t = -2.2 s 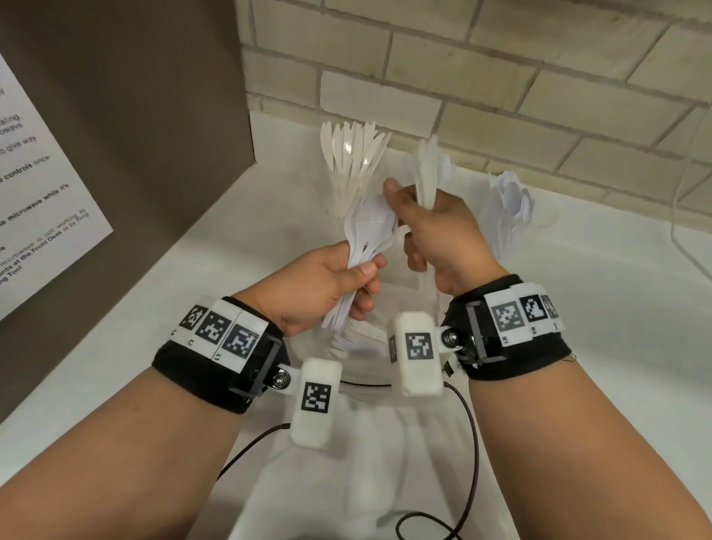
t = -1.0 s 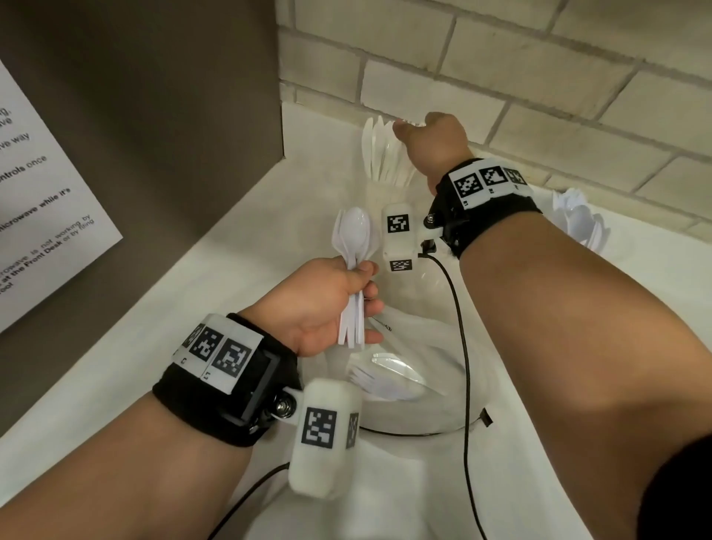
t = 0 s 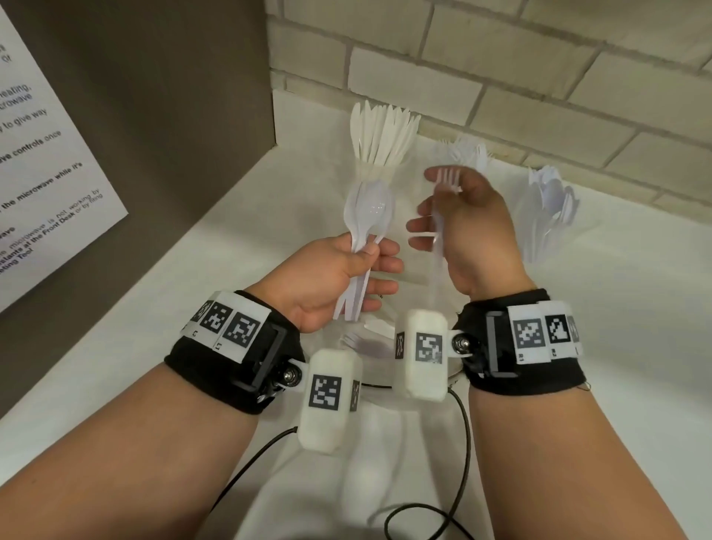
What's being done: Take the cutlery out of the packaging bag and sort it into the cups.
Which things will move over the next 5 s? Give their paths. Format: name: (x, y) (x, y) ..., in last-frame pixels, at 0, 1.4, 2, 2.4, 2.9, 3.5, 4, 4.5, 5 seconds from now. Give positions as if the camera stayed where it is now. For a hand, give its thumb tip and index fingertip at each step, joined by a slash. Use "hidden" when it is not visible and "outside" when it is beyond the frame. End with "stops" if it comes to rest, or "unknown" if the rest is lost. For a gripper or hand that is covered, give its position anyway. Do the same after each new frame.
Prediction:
clear plastic zip bag: (378, 356) (378, 356) (378, 356) (378, 356) (378, 356) (378, 356) (378, 356) (446, 321) (419, 316)
bunch of white plastic spoons and forks: (362, 245) (433, 241) (425, 239) (422, 237) (418, 237) (439, 236) (625, 156) hidden hidden
few white plastic forks: (442, 217) (491, 181) (510, 92) (515, 107) (464, 163) hidden hidden hidden hidden
left hand: (380, 248)/(399, 251) (447, 244)/(445, 256) (438, 216)/(449, 229) (432, 216)/(444, 229) (426, 217)/(441, 228) (450, 211)/(465, 221) (413, 307)/(409, 287) (400, 320)/(417, 288) (372, 335)/(404, 285)
right hand: (439, 191)/(420, 178) (468, 171)/(471, 176) (528, 60)/(511, 52) (518, 88)/(533, 53) (490, 119)/(494, 110) (459, 180)/(455, 168) (665, 140)/(644, 120) (583, 171)/(598, 167) (424, 326)/(427, 285)

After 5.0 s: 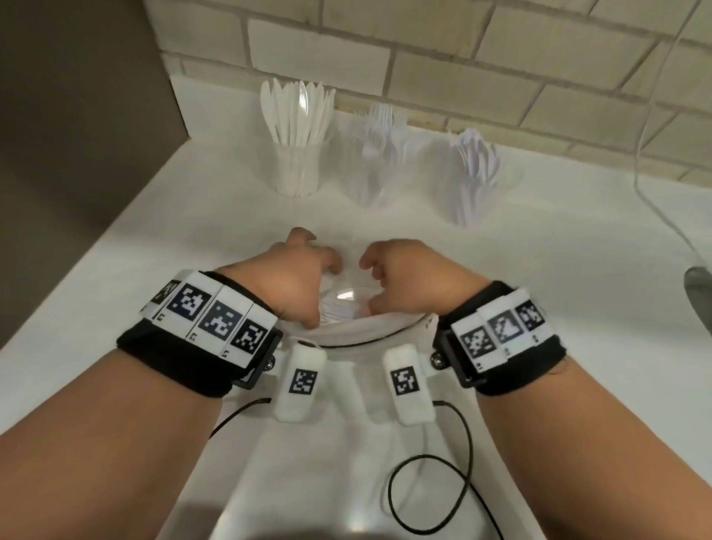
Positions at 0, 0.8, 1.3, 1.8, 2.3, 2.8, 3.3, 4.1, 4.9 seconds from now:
clear plastic zip bag: (354, 298) (350, 304) (351, 315) (340, 309) (342, 300) (325, 306) stops
bunch of mixed white plastic cutlery: (347, 303) (349, 317) (357, 300) (363, 298) (423, 234) (409, 180) (375, 171) (333, 170) (309, 207)
left hand: (311, 325)/(340, 268) (325, 350)/(330, 253) (309, 358)/(329, 242) (306, 340)/(326, 238) (269, 342)/(304, 258) (350, 171)/(372, 216) (309, 118)/(325, 146) (330, 134)/(275, 99) (329, 216)/(344, 221)
right hand: (363, 307)/(363, 265) (369, 332)/(362, 292) (380, 311)/(364, 295) (362, 318)/(370, 307) (381, 227)/(399, 238) (374, 148)/(379, 167) (333, 197)/(350, 207) (311, 239)/(333, 257) (312, 161)/(324, 179)

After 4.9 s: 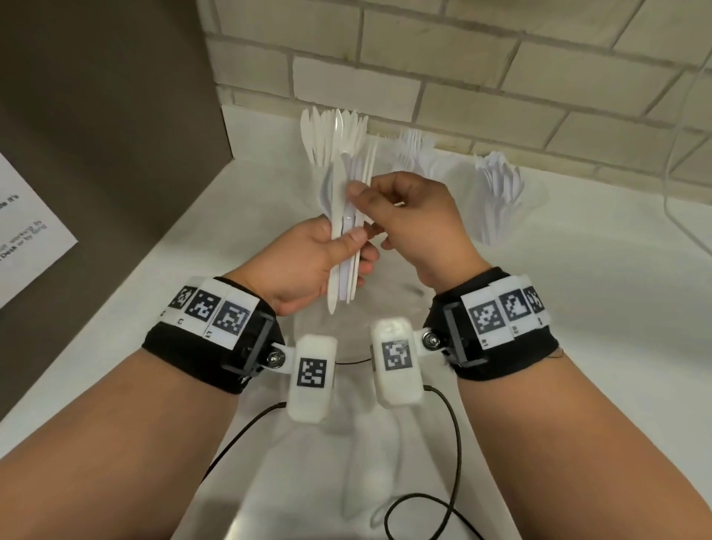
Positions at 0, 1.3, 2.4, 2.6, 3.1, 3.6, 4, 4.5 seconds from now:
bunch of mixed white plastic cutlery: (347, 223) (333, 245) (315, 250) (310, 246) (312, 241) (313, 243) (325, 223) (338, 237)
few white plastic knives: hidden (457, 157) (403, 76) (362, 49) (343, 118) (332, 143) hidden hidden
left hand: (363, 231)/(377, 236) (357, 242)/(356, 249) (332, 244)/(337, 246) (330, 240)/(334, 241) (332, 237)/(334, 237) (332, 238)/(336, 240) (337, 225)/(353, 223) (355, 227)/(376, 232)
right hand: (351, 182)/(360, 198) (447, 137)/(424, 157) (408, 53)/(395, 48) (360, 34)/(350, 31) (313, 108)/(326, 92) (329, 81)/(333, 73) (328, 178)/(341, 162) (372, 205)/(370, 195)

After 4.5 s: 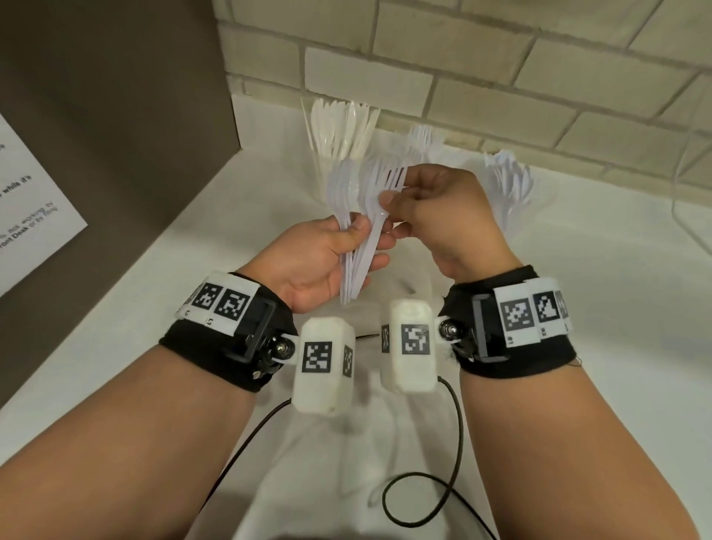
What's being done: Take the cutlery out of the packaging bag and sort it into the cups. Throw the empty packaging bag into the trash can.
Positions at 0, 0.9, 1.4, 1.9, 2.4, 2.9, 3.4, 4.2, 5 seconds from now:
clear plastic zip bag: (378, 298) (378, 298) (378, 298) (378, 298) (378, 298) (378, 298) (378, 298) (428, 273) (407, 254)
bunch of mixed white plastic cutlery: (348, 228) (349, 226) (358, 212) (359, 223) (380, 237) (385, 232) (405, 223) (566, 158) (516, 185)
few white plastic forks: (374, 217) (406, 215) (402, 206) (397, 213) (497, 102) (422, 156) hidden hidden hidden
left hand: (365, 219)/(386, 225) (362, 223)/(376, 228) (359, 214)/(371, 227) (366, 225)/(383, 225) (382, 233)/(401, 239) (379, 236)/(394, 243) (396, 234)/(416, 233) (427, 351)/(436, 271) (390, 298)/(391, 282)
right hand: (383, 197)/(382, 187) (407, 195)/(403, 172) (364, 201)/(382, 193) (391, 211)/(384, 202) (499, 95)/(514, 71) (438, 137)/(434, 117) (425, 159)/(429, 178) (609, 134)/(594, 106) (515, 176)/(525, 165)

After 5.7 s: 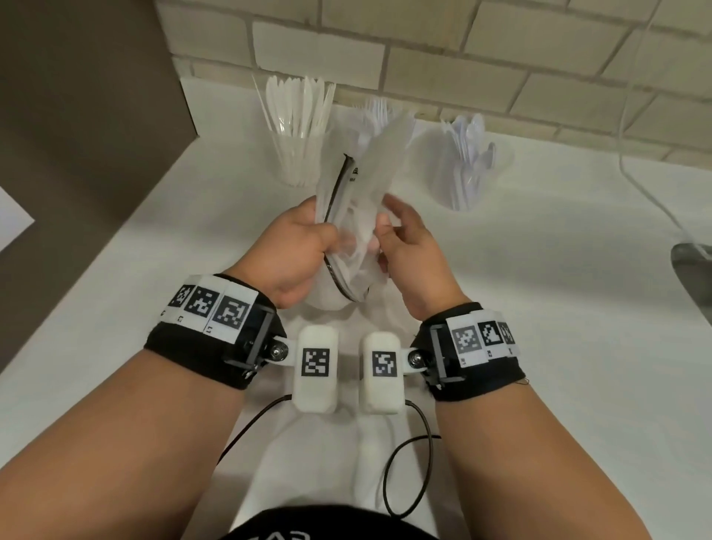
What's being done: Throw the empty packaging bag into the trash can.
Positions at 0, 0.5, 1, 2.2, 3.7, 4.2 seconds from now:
clear plastic zip bag: (358, 206) (373, 220) (362, 222) (351, 227) (335, 220) (379, 231)
left hand: (342, 252)/(362, 218) (292, 224)/(301, 194) (284, 190)/(294, 201) (334, 184)/(348, 195) (292, 180)/(288, 205) (348, 217)/(346, 203)
right hand: (378, 217)/(372, 207) (466, 202)/(447, 219) (438, 212)/(429, 206) (385, 202)/(381, 202) (372, 221)/(390, 211) (392, 230)/(397, 226)

